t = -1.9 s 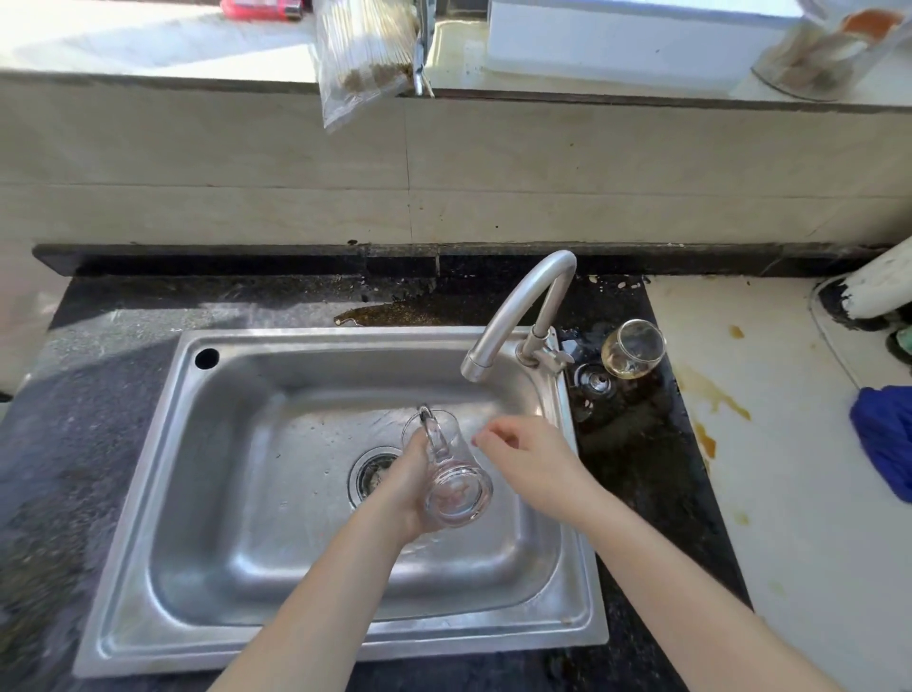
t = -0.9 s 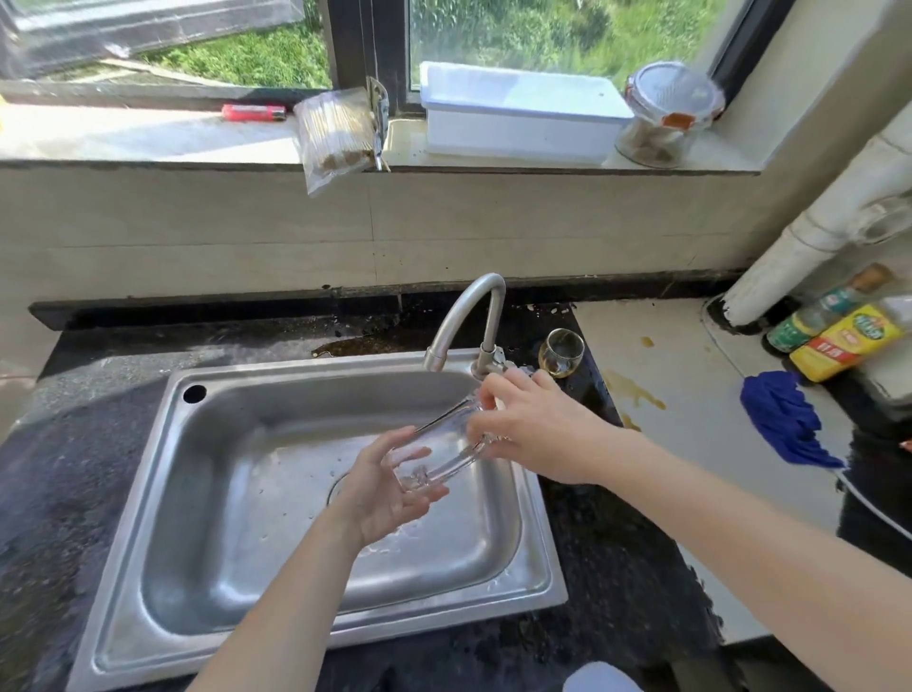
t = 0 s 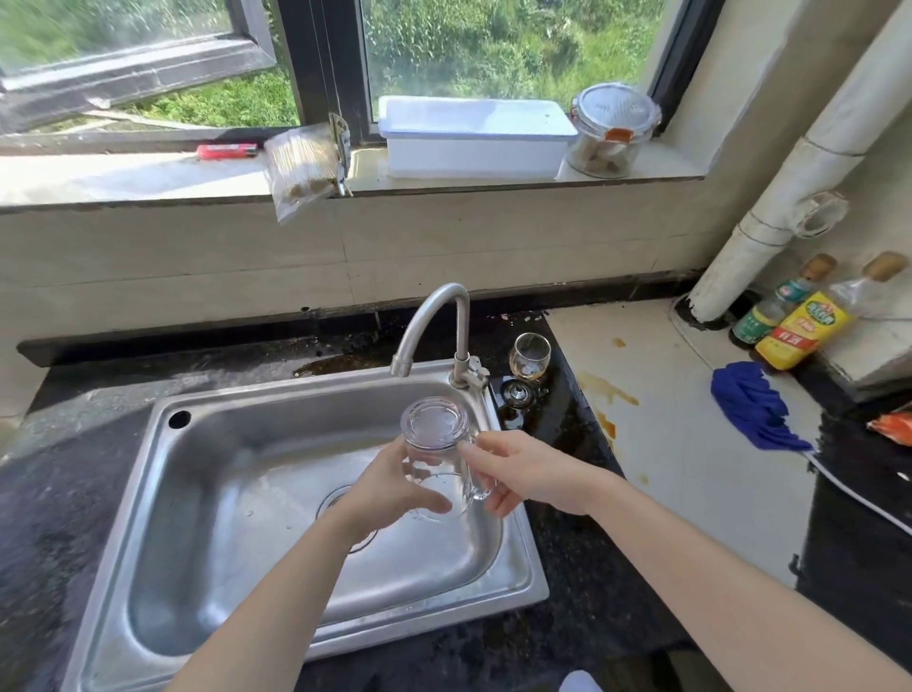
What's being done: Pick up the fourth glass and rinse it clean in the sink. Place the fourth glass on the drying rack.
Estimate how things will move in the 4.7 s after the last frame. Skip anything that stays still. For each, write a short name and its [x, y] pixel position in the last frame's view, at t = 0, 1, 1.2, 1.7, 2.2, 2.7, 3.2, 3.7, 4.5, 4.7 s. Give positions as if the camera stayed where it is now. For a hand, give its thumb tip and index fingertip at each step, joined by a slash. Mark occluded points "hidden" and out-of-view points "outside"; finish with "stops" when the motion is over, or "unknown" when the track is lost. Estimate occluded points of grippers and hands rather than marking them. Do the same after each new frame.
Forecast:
clear glass mug with handle: [439, 454] [586, 557] outside hidden hidden hidden hidden hidden hidden hidden
left hand: [453, 509]/[443, 447] [522, 494]/[527, 480] [701, 601]/[695, 581] outside unknown
right hand: [455, 445]/[471, 474] [608, 572]/[602, 628] outside unknown

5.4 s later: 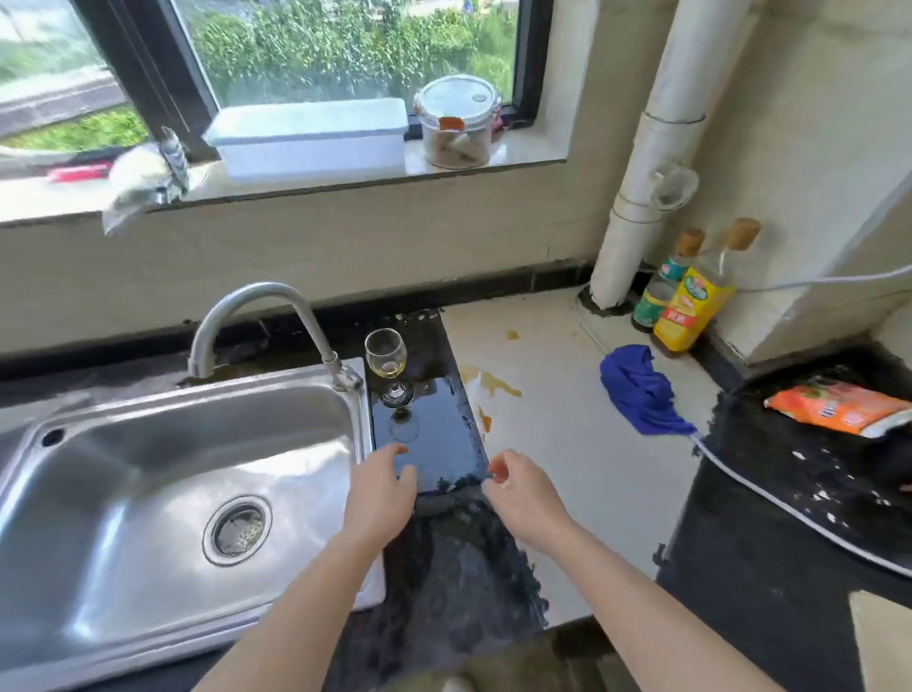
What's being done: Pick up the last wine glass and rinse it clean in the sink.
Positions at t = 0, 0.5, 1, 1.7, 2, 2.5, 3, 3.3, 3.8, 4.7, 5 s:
small stemmed wine glass: [389, 364] [387, 361] [309, 396] [237, 425] [233, 425] [236, 436] [232, 448] [238, 453] [230, 455] [221, 441] [261, 444]
left hand: [406, 463]/[406, 443] [365, 392]/[368, 340] [320, 425]/[294, 360] [256, 445]/[231, 393] [254, 444]/[230, 394] [252, 451]/[234, 402] [248, 468]/[250, 441] [250, 484]/[257, 453] [236, 480]/[252, 475] [218, 408]/[225, 453] [222, 410]/[227, 423]
right hand: [487, 476]/[489, 473] [405, 372]/[393, 337] [336, 404]/[303, 376] [340, 376]/[346, 379] [345, 373]/[346, 372] [342, 383]/[335, 375] [220, 442]/[218, 424] [206, 447]/[218, 421] [211, 437]/[223, 426] [229, 394]/[243, 410] [302, 423]/[293, 431]

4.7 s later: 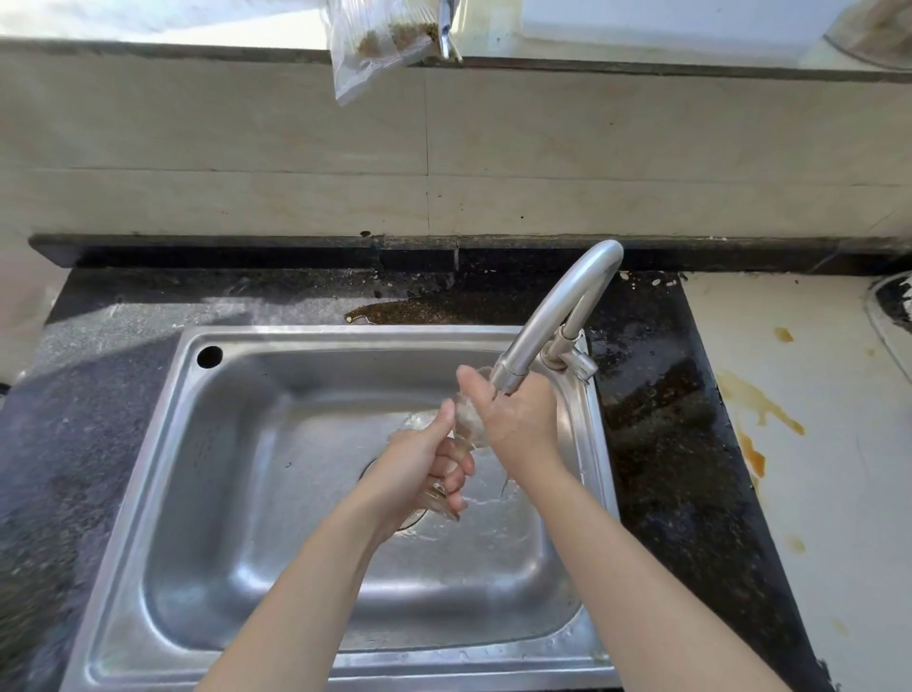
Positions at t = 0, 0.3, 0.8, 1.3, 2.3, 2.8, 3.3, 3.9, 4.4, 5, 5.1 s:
small stemmed wine glass: [459, 442] [486, 440] [499, 428] [471, 425] [482, 424] [481, 437] [470, 445] [505, 442] [491, 423] [486, 435] [484, 434]
left hand: [459, 397]/[473, 466] [460, 399]/[473, 423] [548, 395]/[513, 388] [456, 403]/[458, 412] [480, 456]/[493, 466] [489, 481]/[497, 485] [479, 475]/[487, 491] [535, 390]/[504, 424] [486, 420]/[476, 429] [475, 438]/[463, 443] [475, 438]/[461, 443]
right hand: [466, 375]/[488, 405] [521, 412]/[509, 420] [508, 397]/[483, 410] [507, 377]/[489, 390] [447, 431]/[470, 389] [444, 437]/[464, 408] [445, 414]/[457, 396] [500, 403]/[476, 409] [563, 380]/[586, 364] [583, 369]/[581, 368] [590, 360]/[588, 379]

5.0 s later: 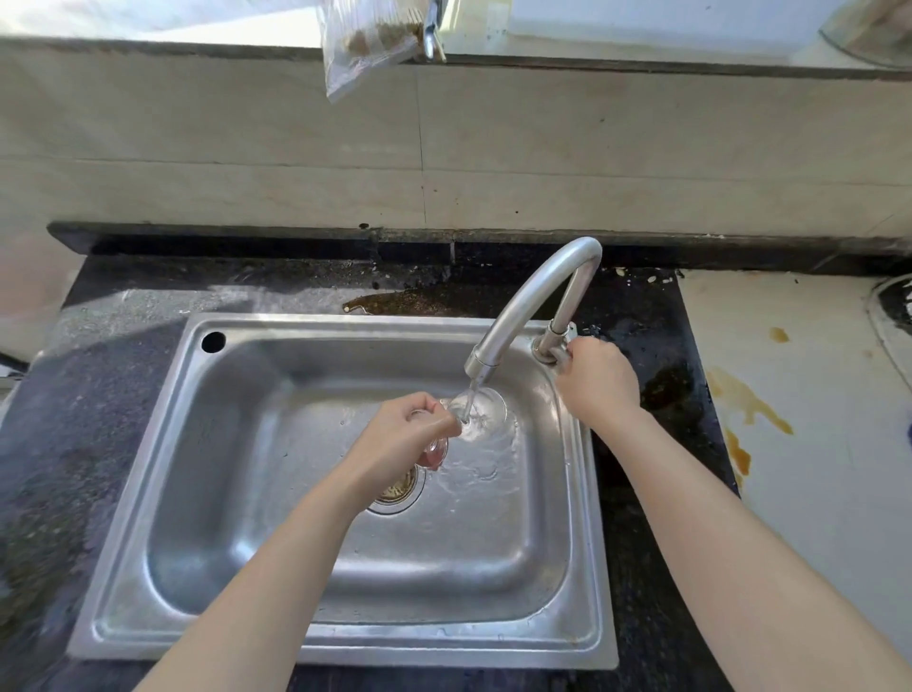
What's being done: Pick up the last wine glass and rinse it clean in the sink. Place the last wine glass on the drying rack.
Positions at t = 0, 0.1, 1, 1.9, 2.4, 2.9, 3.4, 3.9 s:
small stemmed wine glass: [467, 424] [465, 422] [475, 462] outside hidden hidden hidden hidden
left hand: [457, 426]/[444, 430] [457, 426]/[441, 430] [491, 433]/[480, 451] outside unknown
right hand: [570, 363]/[569, 362] [577, 355]/[575, 373] [454, 475]/[438, 464] outside unknown

